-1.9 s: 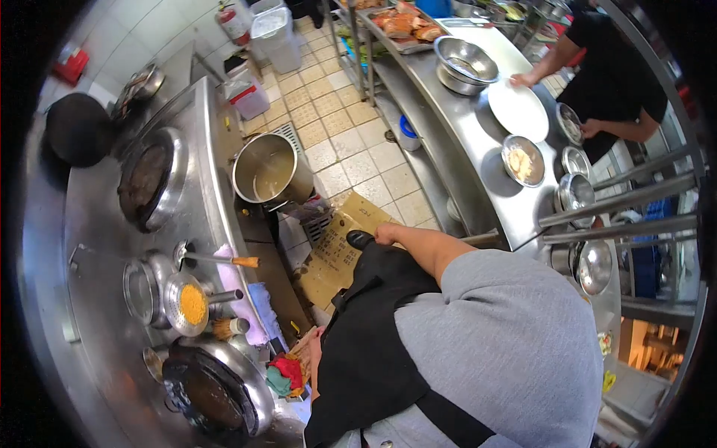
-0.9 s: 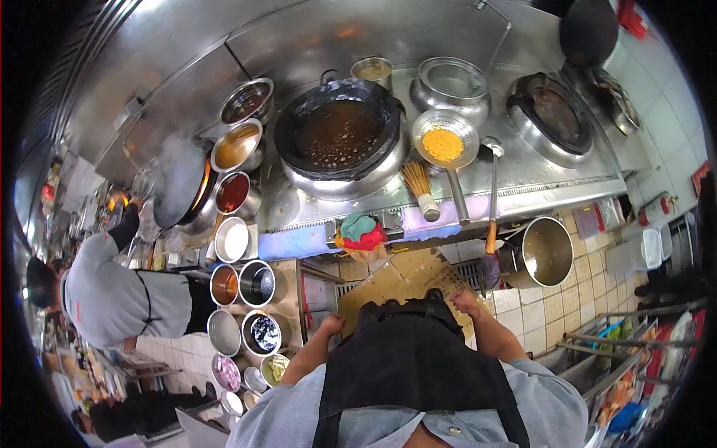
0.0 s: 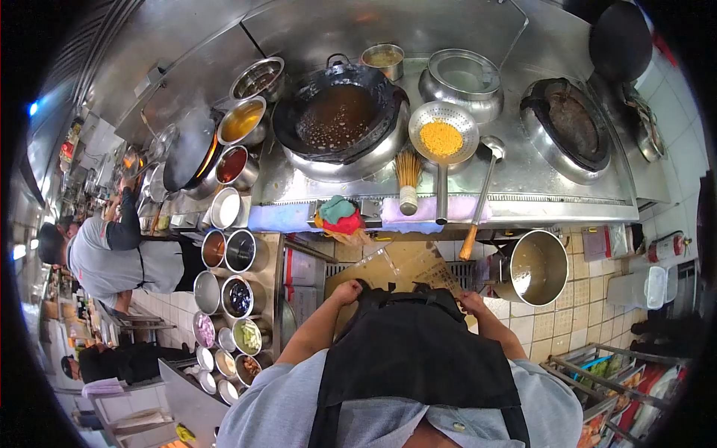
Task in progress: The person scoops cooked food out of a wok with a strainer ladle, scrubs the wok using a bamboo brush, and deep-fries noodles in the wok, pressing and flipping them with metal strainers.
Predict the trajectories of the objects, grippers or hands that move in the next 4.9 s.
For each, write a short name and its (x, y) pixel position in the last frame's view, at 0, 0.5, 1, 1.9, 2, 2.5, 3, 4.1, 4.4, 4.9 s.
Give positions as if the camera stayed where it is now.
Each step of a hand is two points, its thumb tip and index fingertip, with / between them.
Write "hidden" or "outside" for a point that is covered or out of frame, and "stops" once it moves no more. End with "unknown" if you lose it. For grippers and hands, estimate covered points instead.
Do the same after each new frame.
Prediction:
left hand: (361, 289)/(360, 289) (355, 306)/(354, 306) (362, 309)/(358, 309) (357, 305)/(355, 303) (357, 301)/(355, 299) (353, 300)/(354, 299) (351, 340)/(349, 339) (405, 258)/(410, 256) (440, 202)/(444, 213) (450, 182)/(451, 190)
right hand: (460, 295)/(459, 298) (463, 283)/(461, 286) (461, 285)/(464, 286) (460, 281)/(457, 282) (461, 284)/(458, 285) (453, 272)/(451, 275) (452, 269)/(451, 272) (471, 301)/(469, 301) (477, 301)/(473, 303) (481, 325)/(479, 323)

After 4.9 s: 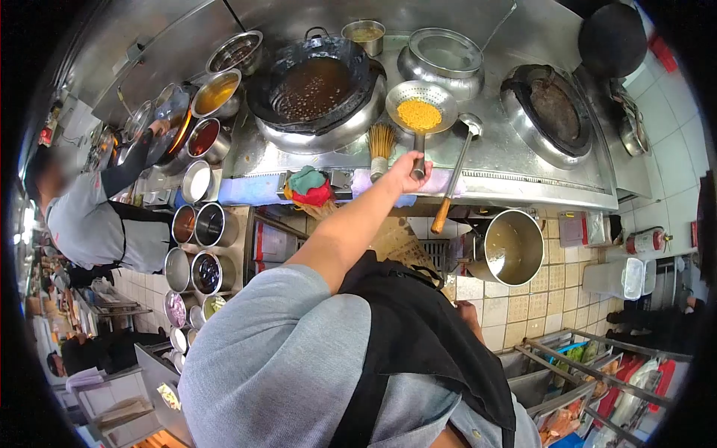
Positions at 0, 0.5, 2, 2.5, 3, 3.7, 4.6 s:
perforated steel strainer ladle: (421, 109) (413, 56) (400, 55) (422, 104) (421, 97) stops
bunch of yellow noodles: (419, 114) (412, 65) (310, 87) stops
left hand: (423, 154)/(424, 161) (393, 118)/(399, 123) (381, 110)/(378, 113) (409, 150)/(411, 157) (326, 278)/(321, 279) (293, 299)/(295, 305) (365, 255)/(359, 265)
right hand: (454, 303)/(452, 301) (454, 299)/(451, 298) (456, 278)/(452, 277) (458, 275)/(454, 275) (438, 271)/(434, 274) (455, 271)/(459, 270) (380, 261)/(374, 261)

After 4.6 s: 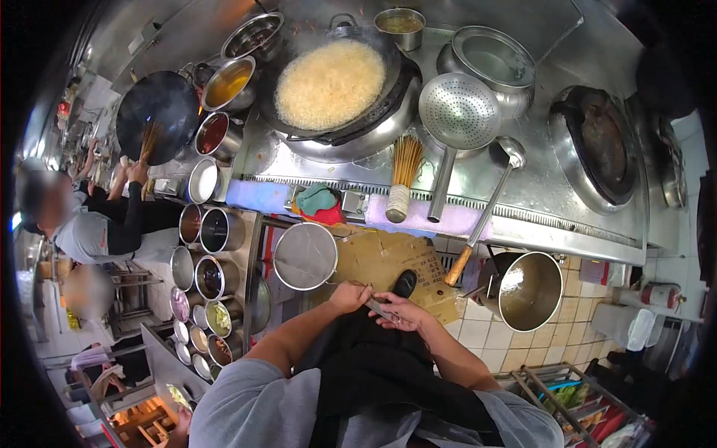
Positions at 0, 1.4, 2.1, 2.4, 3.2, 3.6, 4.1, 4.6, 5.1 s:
fine wire mesh skimmer: (306, 255) (648, 128) (510, 36) (476, 54) (244, 37) outside (301, 10) (455, 43) (388, 25)
left hand: (370, 289)/(363, 295) (386, 266)/(383, 256) (299, 336)/(296, 333) (291, 264)/(291, 265) (297, 172)/(284, 139) (296, 172)/(285, 139) (297, 161)/(290, 138) (161, 220)/(148, 218) (116, 381)/(110, 378)
right hand: (383, 302)/(377, 300) (634, 231)/(637, 225) (558, 107)/(553, 106) (553, 124)/(550, 113) (347, 104)/(343, 81) (332, 57)/(334, 44) (352, 50)/(355, 40) (469, 185)/(473, 174) (444, 158)/(448, 139)

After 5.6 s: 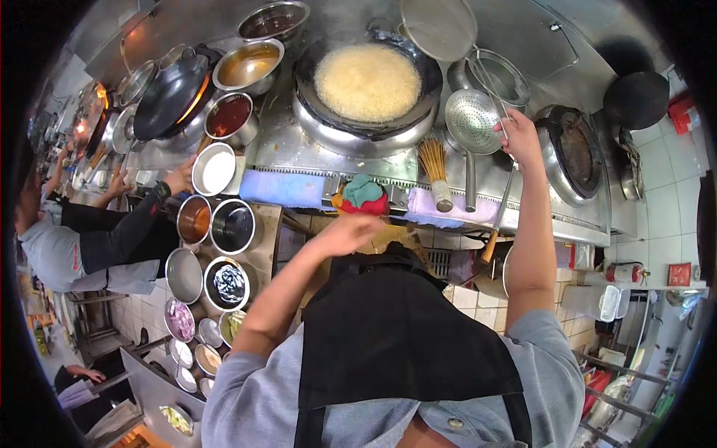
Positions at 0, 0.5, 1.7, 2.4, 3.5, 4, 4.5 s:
fine wire mesh skimmer: (438, 25) (412, 32) (413, 28) (456, 68) (493, 90) (475, 57) (435, 42)
left hand: (374, 234)/(382, 225) (297, 307)/(298, 306) (312, 261)/(314, 260) (312, 270)/(313, 270) outside/(506, 433) (391, 371)/(374, 354) (309, 292)/(304, 295)
right hand: (505, 120)/(502, 110) (483, 85)/(481, 77) (518, 106)/(513, 92) (537, 167)/(534, 154) (499, 193)/(499, 189) (489, 177)/(490, 170) (485, 145)/(483, 136)

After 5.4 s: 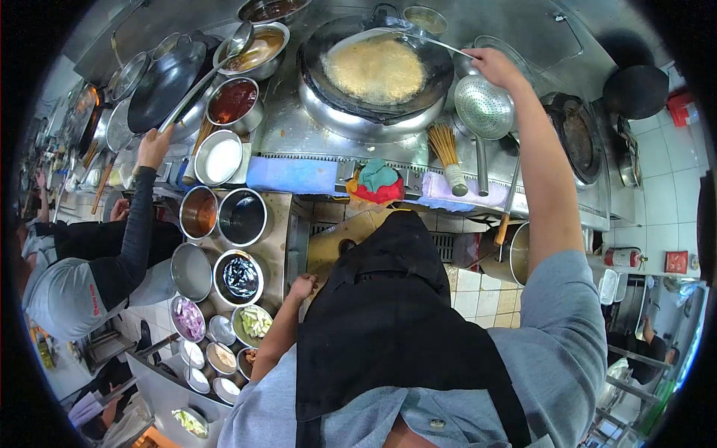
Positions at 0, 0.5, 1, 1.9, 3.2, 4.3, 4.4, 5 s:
fine wire mesh skimmer: (364, 41) (419, 21) (410, 30) (366, 43) (381, 30) (404, 48) (397, 53) (417, 27)
left hand: (316, 275)/(316, 281) (315, 276)/(314, 282) (327, 258)/(322, 261) (323, 254)/(322, 262) (315, 274)/(315, 278) (313, 262)/(313, 268) (311, 262)/(312, 267) (310, 274)/(309, 270)
right hand: (474, 62)/(466, 51) (517, 105)/(511, 88) (507, 136)/(504, 117) (461, 141)/(452, 121) (467, 78)/(459, 73) (471, 106)/(463, 98) (466, 107)/(458, 99) (491, 91)/(486, 82)

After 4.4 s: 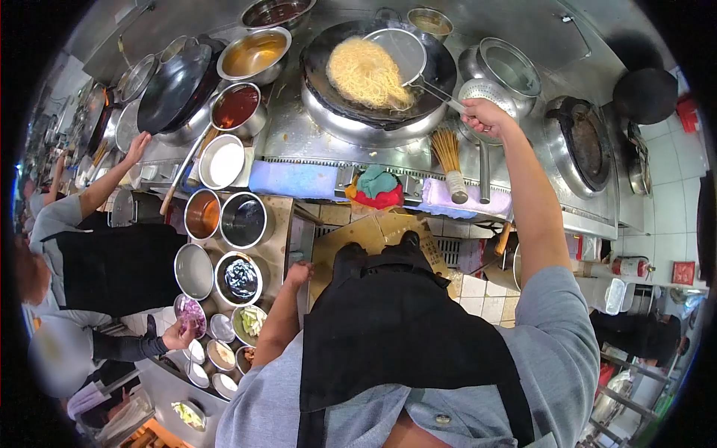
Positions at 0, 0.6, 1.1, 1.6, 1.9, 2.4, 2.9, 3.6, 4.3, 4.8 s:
fine wire mesh skimmer: (394, 57) (413, 30) (376, 29) (381, 61) (387, 49) (402, 49) (372, 67) (411, 59) (389, 77) (400, 69)
bunch of yellow noodles: (366, 74) (384, 73) (368, 75) (396, 85) (391, 78) (371, 84) (385, 84) (367, 84) (382, 80) (374, 83)
left hand: (310, 265)/(312, 269) (311, 276)/(310, 273) (314, 268)/(315, 273) (310, 282)/(310, 276) (312, 266)/(313, 267) (315, 265)/(315, 267) (315, 267)/(316, 271) (313, 265)/(315, 268) (317, 275)/(318, 276) (319, 264)/(321, 269)
right hand: (466, 112)/(458, 103) (491, 96)/(486, 86) (453, 74)/(449, 68) (495, 82)/(480, 70) (491, 97)/(481, 83) (465, 130)/(465, 118) (490, 106)/(476, 90) (477, 152)/(476, 136) (505, 123)/(490, 106) (459, 166)/(460, 152)

